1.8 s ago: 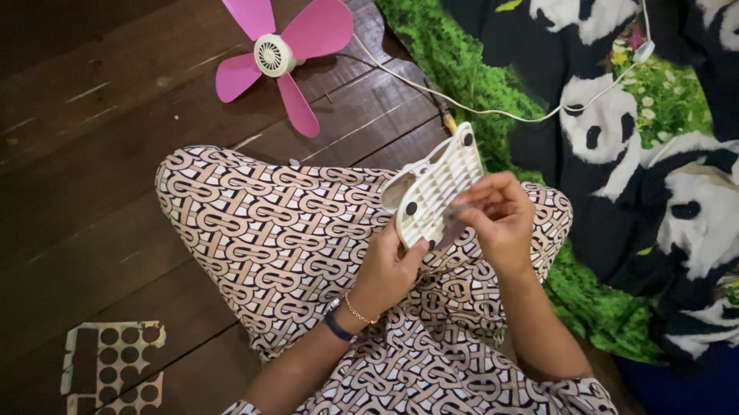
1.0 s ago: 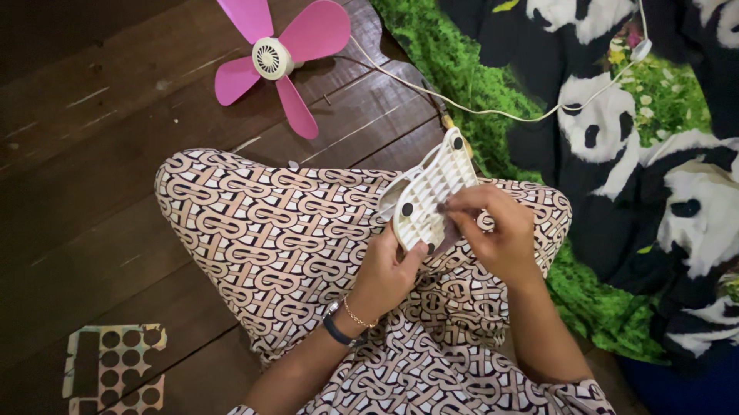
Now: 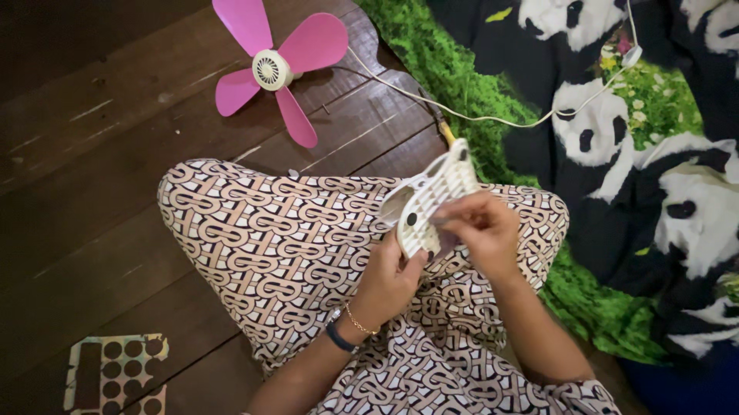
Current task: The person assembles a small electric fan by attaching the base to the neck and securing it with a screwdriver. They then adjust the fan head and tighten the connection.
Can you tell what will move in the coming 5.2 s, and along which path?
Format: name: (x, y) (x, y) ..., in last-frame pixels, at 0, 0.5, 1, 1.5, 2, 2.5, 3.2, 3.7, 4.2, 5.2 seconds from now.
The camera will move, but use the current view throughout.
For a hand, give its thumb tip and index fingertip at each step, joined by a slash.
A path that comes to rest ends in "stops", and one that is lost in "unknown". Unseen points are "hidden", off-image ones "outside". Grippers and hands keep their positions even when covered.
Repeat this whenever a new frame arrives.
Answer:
left hand: (423, 251)/(421, 226) (424, 249)/(421, 228) (426, 248)/(422, 224) (427, 248)/(421, 211) (418, 243)/(420, 216) (425, 248)/(423, 215) (422, 243)/(421, 205) (421, 242)/(419, 211) (424, 243)/(421, 209) (422, 241)/(425, 215)
right hand: (445, 220)/(448, 211) (440, 222)/(437, 218) (442, 222)/(444, 217) (448, 218)/(443, 211) (469, 208)/(485, 184) (456, 211)/(468, 191) (446, 214)/(445, 197) (453, 204)/(455, 194) (444, 210)/(443, 201) (468, 202)/(480, 189)

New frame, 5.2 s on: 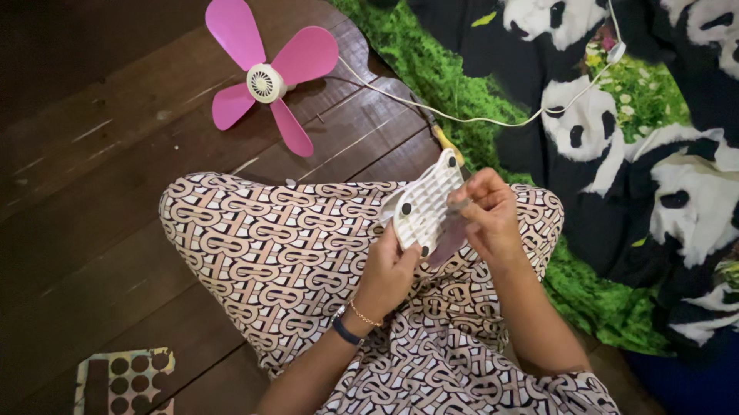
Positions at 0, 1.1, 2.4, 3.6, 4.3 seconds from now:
purple and grey cloth: (450, 235) (442, 242) (444, 247) (438, 248) (440, 259)
right hand: (460, 203)/(472, 189) (431, 208)/(437, 195) (443, 196)/(438, 190) (428, 226)/(430, 217) (423, 208)/(420, 199)

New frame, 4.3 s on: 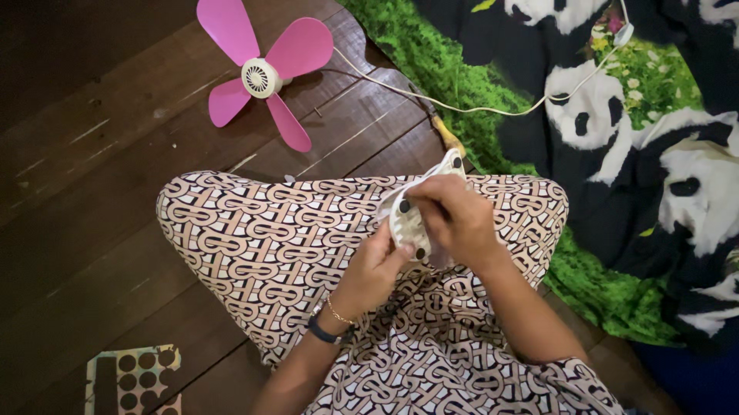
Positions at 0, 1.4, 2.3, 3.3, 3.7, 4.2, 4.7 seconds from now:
white plastic fan clip base: (421, 205) (402, 159) (385, 142) (388, 139) (388, 138) (385, 134) (381, 132)
purple and grey cloth: (440, 250) (449, 226) (451, 227) (468, 223) (466, 220) (434, 209) (415, 207)
left hand: (410, 245)/(415, 220) (391, 175)/(379, 182) (380, 153)/(367, 132) (387, 165)/(359, 127) (388, 166)/(360, 126) (386, 163)/(357, 125) (383, 161)/(352, 123)
right hand: (420, 199)/(417, 190) (434, 154)/(430, 155) (410, 183)/(418, 173) (405, 185)/(408, 177) (406, 180)/(411, 170) (405, 176)/(416, 165) (414, 173)/(422, 159)

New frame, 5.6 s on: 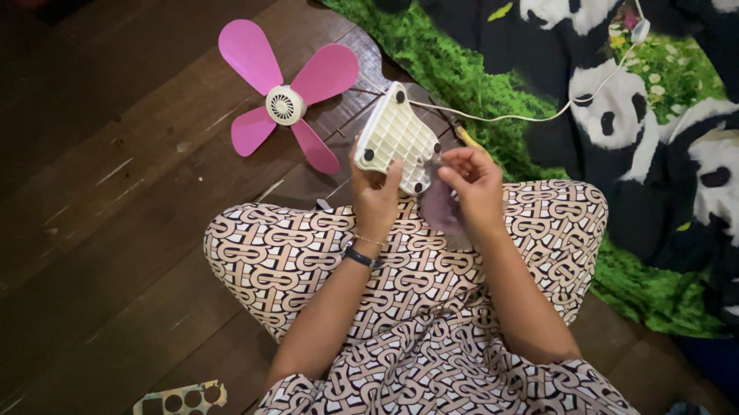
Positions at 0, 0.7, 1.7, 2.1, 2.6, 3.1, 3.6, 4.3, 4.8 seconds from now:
white plastic fan clip base: (398, 138) (405, 142) (395, 124) (396, 128) stops
right hand: (439, 171)/(446, 158) (443, 174)/(441, 167) (455, 174)/(453, 168) (445, 165)/(443, 158) (439, 165)/(440, 154) (441, 175)/(436, 160) (432, 171)/(434, 161) (440, 176)/(444, 167) (432, 174)/(433, 170)

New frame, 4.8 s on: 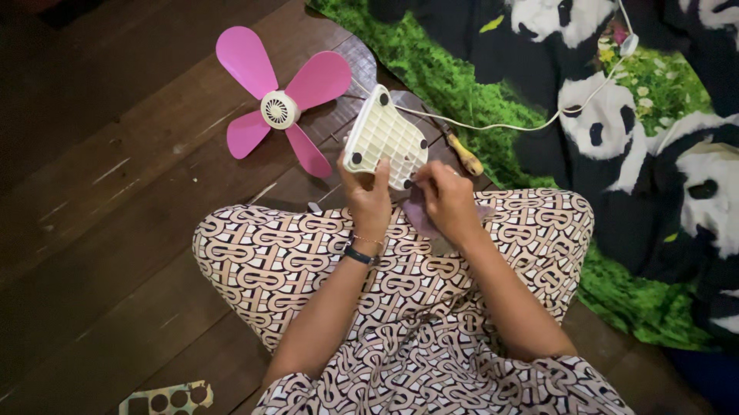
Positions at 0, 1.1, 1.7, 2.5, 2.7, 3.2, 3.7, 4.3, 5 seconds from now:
white plastic fan clip base: (386, 139) (376, 127) (407, 122) (407, 121) (407, 120) (405, 119) (394, 123) (402, 122) (406, 124)
fan head with pink blades, white neck and cord: (279, 110) (279, 110) (279, 110) (279, 110) (279, 110) (279, 110) (279, 110) (279, 110) (250, 113)
purple and grey cloth: (425, 216) (438, 210) (427, 187) stops
left hand: (384, 162)/(356, 144) (375, 146)/(345, 130) (394, 149)/(412, 119) (396, 136)/(392, 103) (395, 132)/(392, 110) (393, 133)/(387, 112) (385, 133)/(377, 114) (347, 103)/(307, 57) (288, 134)/(291, 79)
right hand: (421, 180)/(421, 176) (440, 173)/(432, 166) (433, 110)/(418, 120) (425, 132)/(422, 116) (424, 131)/(421, 112) (422, 127)/(420, 107) (389, 159)/(388, 111) (399, 135)/(402, 111) (403, 139)/(405, 115)

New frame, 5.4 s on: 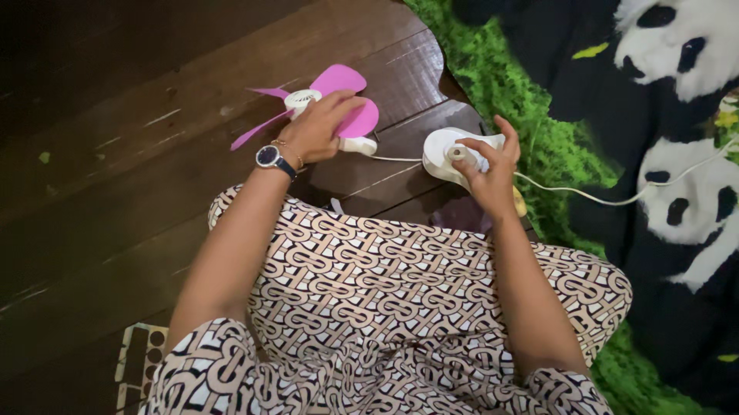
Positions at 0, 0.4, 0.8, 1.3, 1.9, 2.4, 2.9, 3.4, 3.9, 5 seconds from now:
white plastic fan clip base: (460, 157) (445, 160) (443, 163) (443, 163) (443, 163) (443, 163) (443, 163) (443, 163) (441, 160) (437, 169)
fan head with pink blades, white neck and cord: (307, 108) (313, 101) (321, 105) (319, 104) (330, 90) (390, 87) (396, 76) (403, 79) (376, 80) (360, 86)
left hand: (338, 135)/(363, 98) (337, 129)/(322, 129) (330, 157)/(320, 148) (342, 123)/(335, 110) (342, 98)/(348, 94) (401, 123)/(405, 115) (395, 113)/(396, 98) (401, 111)/(402, 99) (377, 105)/(389, 106) (375, 120)/(373, 97)
right hand: (454, 165)/(462, 143) (456, 162)/(460, 141) (476, 158)/(473, 134) (377, 147)/(374, 117) (403, 146)/(400, 124) (441, 160)/(450, 135) (467, 174)/(464, 155) (482, 154)/(476, 143) (458, 162)/(461, 141) (447, 152)/(455, 137)

